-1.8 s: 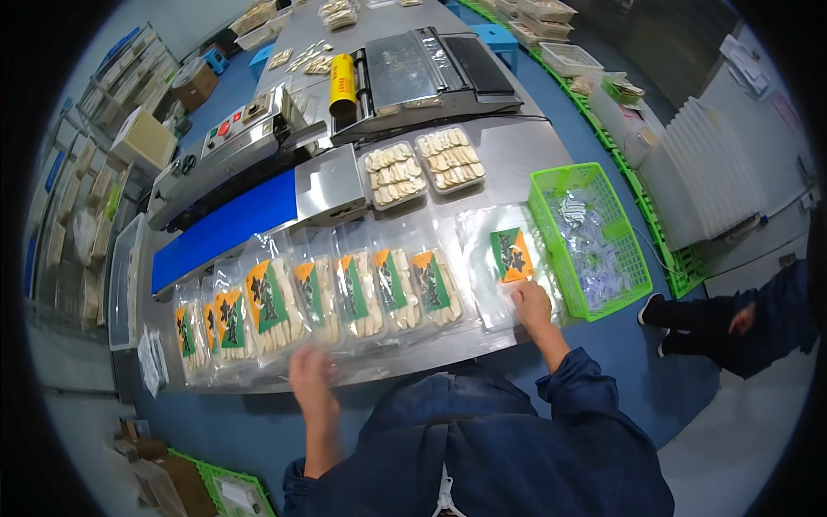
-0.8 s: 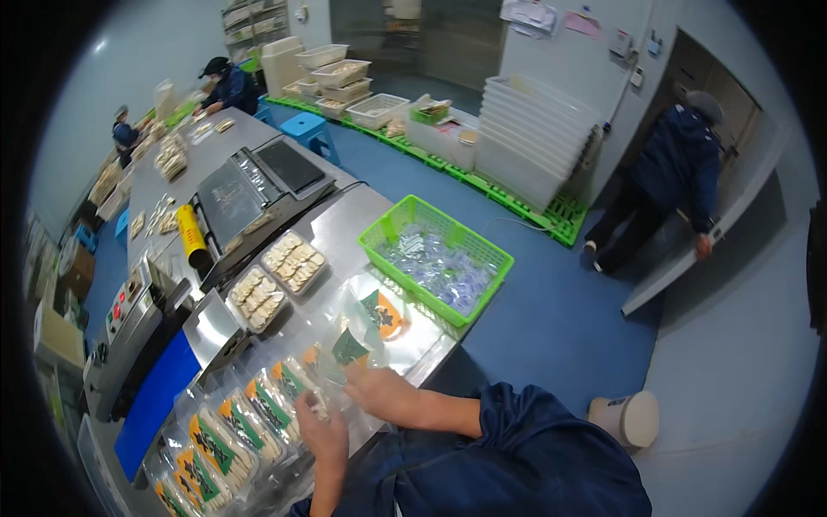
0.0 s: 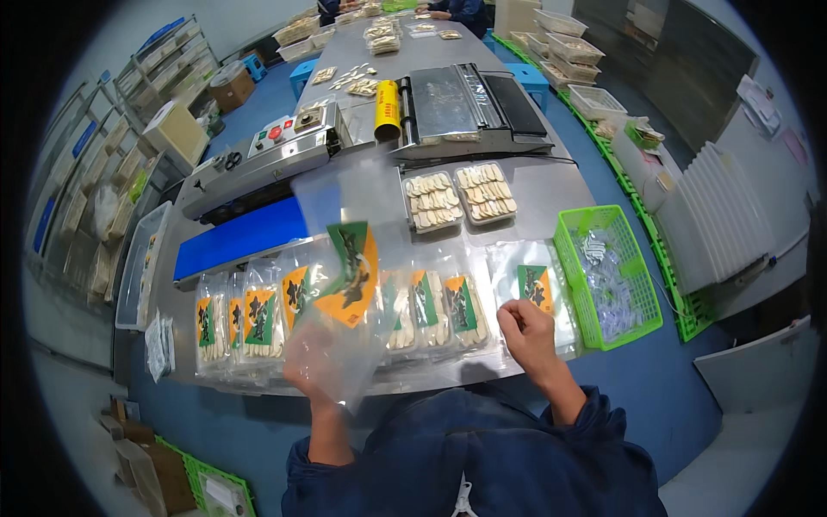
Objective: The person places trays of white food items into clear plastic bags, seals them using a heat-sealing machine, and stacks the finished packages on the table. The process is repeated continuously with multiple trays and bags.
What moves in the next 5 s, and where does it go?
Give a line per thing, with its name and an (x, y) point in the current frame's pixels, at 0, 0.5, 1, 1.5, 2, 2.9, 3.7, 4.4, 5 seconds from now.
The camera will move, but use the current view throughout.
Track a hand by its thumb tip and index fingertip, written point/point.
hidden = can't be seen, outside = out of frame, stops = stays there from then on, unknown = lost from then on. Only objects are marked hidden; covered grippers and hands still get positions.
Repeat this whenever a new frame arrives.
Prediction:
clear bag with green and orange label: (349, 274) (329, 317) (327, 308) (313, 299) (321, 321) (318, 337) (445, 393) (470, 341) (500, 343)
tray of white mushroom slices: (485, 191) (481, 194) (486, 192) (415, 389) (404, 397) (338, 344) (434, 392) (464, 347) (494, 346)
small clear sachet: hidden hidden hidden hidden hidden hidden hidden (592, 263) (571, 261)
left hand: (315, 330)/(318, 322) (291, 386)/(297, 378) (303, 380)/(303, 374) (340, 335)/(326, 341) (351, 393)/(340, 388) (384, 375)/(389, 372) (366, 384)/(380, 356) (403, 343)/(426, 331) (429, 345)/(453, 328)
right hand: (505, 315)/(505, 314) (509, 189)/(513, 190) (511, 182)/(511, 181) (433, 327)/(429, 333) (443, 332)/(436, 345) (414, 335)/(405, 356) (523, 374)/(509, 377) (600, 257)/(600, 261) (579, 244)/(572, 254)

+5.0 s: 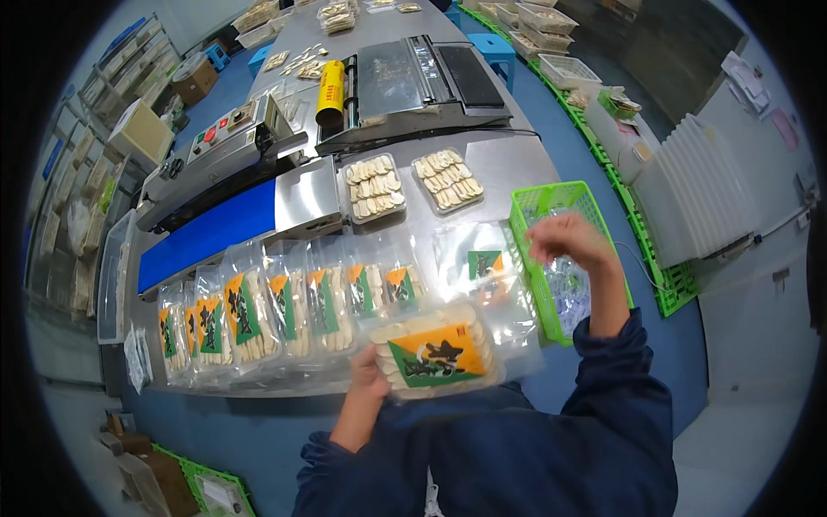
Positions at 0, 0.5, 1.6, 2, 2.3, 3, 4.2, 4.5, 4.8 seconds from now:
clear bag with green and orange label: (437, 354) (408, 337) (262, 350) (188, 332) (184, 321) (180, 327) stops
tray of white mushroom slices: (433, 354) (406, 341) (266, 358) (191, 339) (186, 329) stops
clear bag with green and orange label: (486, 271) (486, 271) (486, 271) (486, 271) (493, 279) (397, 259) (254, 330) (268, 309) (283, 290)
tray of white mushroom slices: (447, 180) (447, 180) (447, 180) (447, 180) (447, 180) (447, 180) (455, 168) (376, 378) (355, 364)
left hand: (369, 348)/(397, 327) (346, 346)/(367, 329) (240, 393)/(255, 365) (186, 359)/(190, 351) (189, 360)/(178, 362) (389, 319)/(390, 315) (249, 392)/(243, 387) (273, 349)/(266, 354) (284, 349)/(279, 341)
right hand: (539, 234)/(532, 244) (569, 227)/(575, 226) (420, 246)/(415, 242) (509, 319)/(510, 321) (493, 318)/(502, 311) (403, 304)/(411, 307) (479, 151)/(484, 157) (366, 294)/(374, 305) (382, 337)/(386, 340)

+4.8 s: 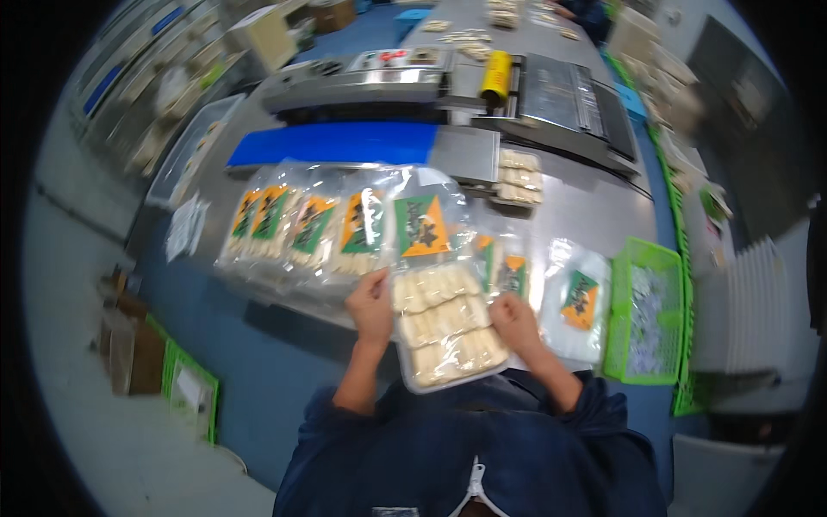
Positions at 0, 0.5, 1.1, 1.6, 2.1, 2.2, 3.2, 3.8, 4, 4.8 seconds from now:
clear bag with green and orange label: (423, 226) (521, 253) (545, 290) (545, 277) (567, 297) (573, 306) (538, 359) (499, 318) (503, 307) (523, 315)
tray of white mushroom slices: (447, 324) (492, 356) (535, 309) (541, 291) (566, 299) (572, 307) (531, 356) (498, 320) (502, 310) (521, 315)
left hand: (387, 282)/(386, 273) (441, 307)/(448, 284) (482, 339)/(490, 320) (525, 327)/(527, 329) (526, 351)/(524, 351) (519, 320)/(516, 314) (501, 309)/(508, 313) (457, 286)/(477, 284) (461, 283)/(478, 279) (483, 301)/(501, 295)
right hand: (493, 307)/(494, 312) (551, 341)/(542, 349) (553, 361)/(543, 362) (570, 339)/(547, 343) (570, 345)/(566, 338) (585, 357)/(579, 349) (594, 369)/(585, 366) (642, 324)/(646, 327) (656, 316)/(655, 319) (639, 267)/(642, 268)

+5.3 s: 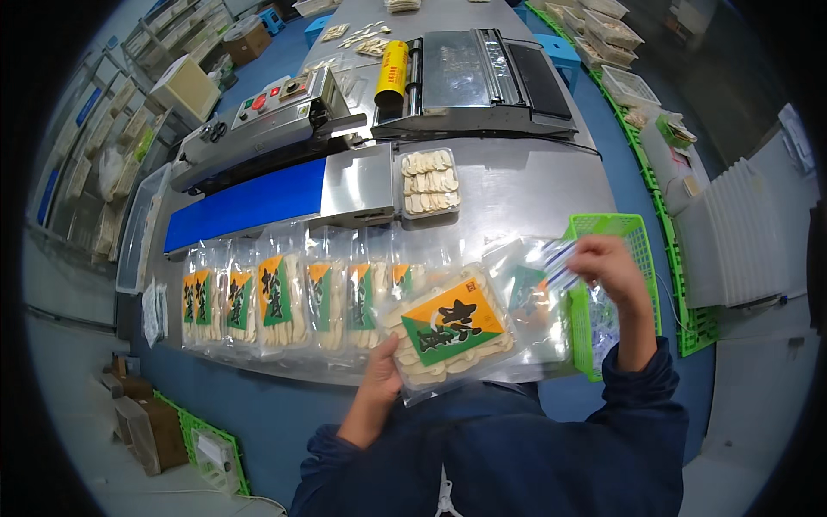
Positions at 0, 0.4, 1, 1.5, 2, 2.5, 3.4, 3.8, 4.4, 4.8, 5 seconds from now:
clear bag with green and orange label: (451, 323) (451, 324) (324, 326) (243, 285) (232, 291) stops
tray of white mushroom slices: (447, 330) (445, 333) (330, 339) (247, 294) (238, 300) stops
clear bag with green and orange label: (530, 295) (530, 295) (530, 295) (530, 295) (530, 295) (500, 277) (482, 307) (459, 321) (425, 299) (318, 263) (314, 299)
small white striped sachet: (558, 262) (500, 291) hidden hidden hidden hidden hidden hidden hidden hidden hidden
left hand: (396, 336)/(415, 320) (392, 345)/(420, 328) (275, 365)/(299, 338) (247, 337)/(257, 346) (317, 350)/(315, 345) (469, 347)/(462, 329) (451, 337)/(456, 339) (442, 322)/(440, 332) (378, 323)/(374, 299) (301, 335)/(295, 324) (290, 362)/(286, 353)
right hand: (572, 259)/(577, 263) (504, 292)/(505, 294) (466, 262)/(476, 263) (519, 324)/(531, 321) (519, 331)/(526, 331) (491, 305)/(495, 310) (473, 336)/(478, 341) (444, 341)/(450, 344) (446, 370)/(443, 367) (486, 194)/(488, 190) (462, 175)/(463, 184)

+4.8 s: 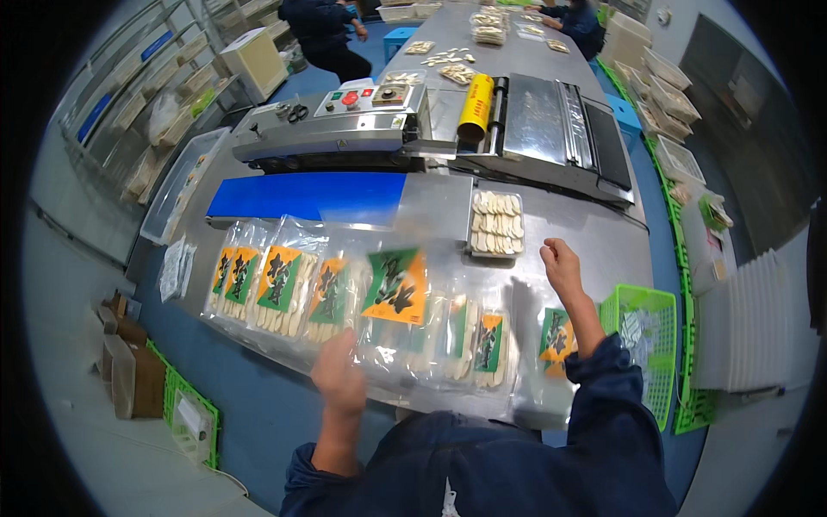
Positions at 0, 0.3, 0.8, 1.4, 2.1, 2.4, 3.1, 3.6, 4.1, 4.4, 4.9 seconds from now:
clear bag with green and orange label: (395, 286) (373, 317) (360, 309) (407, 316) (554, 415) (553, 391) (519, 394) (533, 346) (557, 373) (501, 434) (473, 413)
tray of white mushroom slices: (496, 222) (492, 227) (540, 228) (463, 394) (488, 455) (488, 436) (507, 405) (527, 358) (557, 371) (493, 426) (466, 410)
left hand: (354, 349)/(351, 337) (329, 371)/(325, 361) (324, 369)/(320, 360) (398, 349)/(394, 344) (422, 460)/(426, 423) (448, 386)/(460, 382) (445, 436)/(453, 417) (503, 387)/(506, 391) (496, 395)/(493, 382) (465, 357)/(483, 354) (430, 383)/(449, 374)
right hand: (546, 251)/(547, 247) (520, 224)/(518, 232) (565, 221)/(562, 226) (499, 370)/(496, 377) (519, 477)/(511, 477) (522, 462)/(518, 466) (523, 462)/(525, 465) (552, 400)/(533, 405) (559, 421)/(554, 412) (556, 464)/(544, 458) (620, 398)/(623, 393)

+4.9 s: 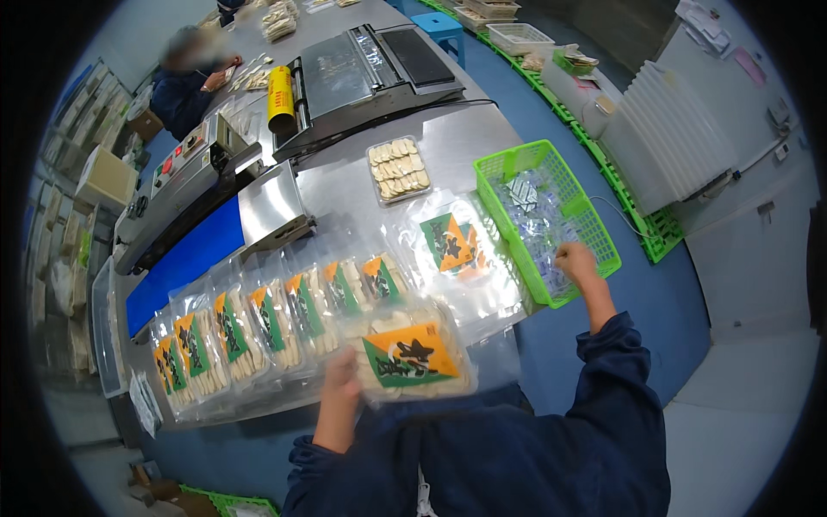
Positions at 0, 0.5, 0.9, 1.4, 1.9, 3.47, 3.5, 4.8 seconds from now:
clear bag with green and orange label: (410, 355) (425, 332) (432, 343) (387, 315) (381, 313) (405, 263) (411, 262) (436, 264)
tray of white mushroom slices: (407, 357) (418, 336) (425, 344) (382, 320) (377, 325) (403, 277) (409, 277) (439, 272)
clear bag with green and orange label: (447, 242) (447, 242) (447, 242) (447, 242) (447, 242) (489, 218) (485, 218) (317, 302)
small white striped sachet: hidden hidden (530, 189) (514, 173) (416, 237) hidden hidden hidden
small clear sachet: (553, 256) (466, 278) hidden hidden hidden hidden hidden hidden
left hand: (354, 351)/(370, 334) (362, 335)/(385, 310) (367, 341)/(390, 325) (340, 352)/(355, 330) (340, 344)/(365, 322) (392, 304)/(399, 289) (402, 301)/(409, 288) (308, 361)/(305, 353)
right hand: (562, 262)/(562, 256) (484, 298)/(473, 290) (528, 193)/(531, 194) (526, 182)/(527, 181) (435, 233)/(427, 231) (491, 215)/(488, 223) (486, 214)/(484, 221) (429, 160)/(436, 165)

